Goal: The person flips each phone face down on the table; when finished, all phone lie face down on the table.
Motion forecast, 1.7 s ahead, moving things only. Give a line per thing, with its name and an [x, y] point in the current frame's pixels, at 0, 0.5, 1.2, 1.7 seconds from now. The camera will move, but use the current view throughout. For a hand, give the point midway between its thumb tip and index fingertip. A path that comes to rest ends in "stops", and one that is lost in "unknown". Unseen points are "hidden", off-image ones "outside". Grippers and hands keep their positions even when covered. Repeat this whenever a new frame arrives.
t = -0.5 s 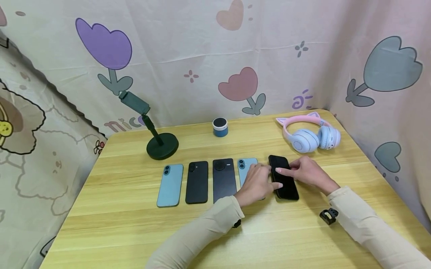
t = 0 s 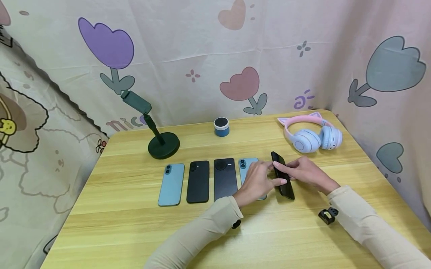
left hand: [280, 176] [282, 173] [288, 176] [284, 187]

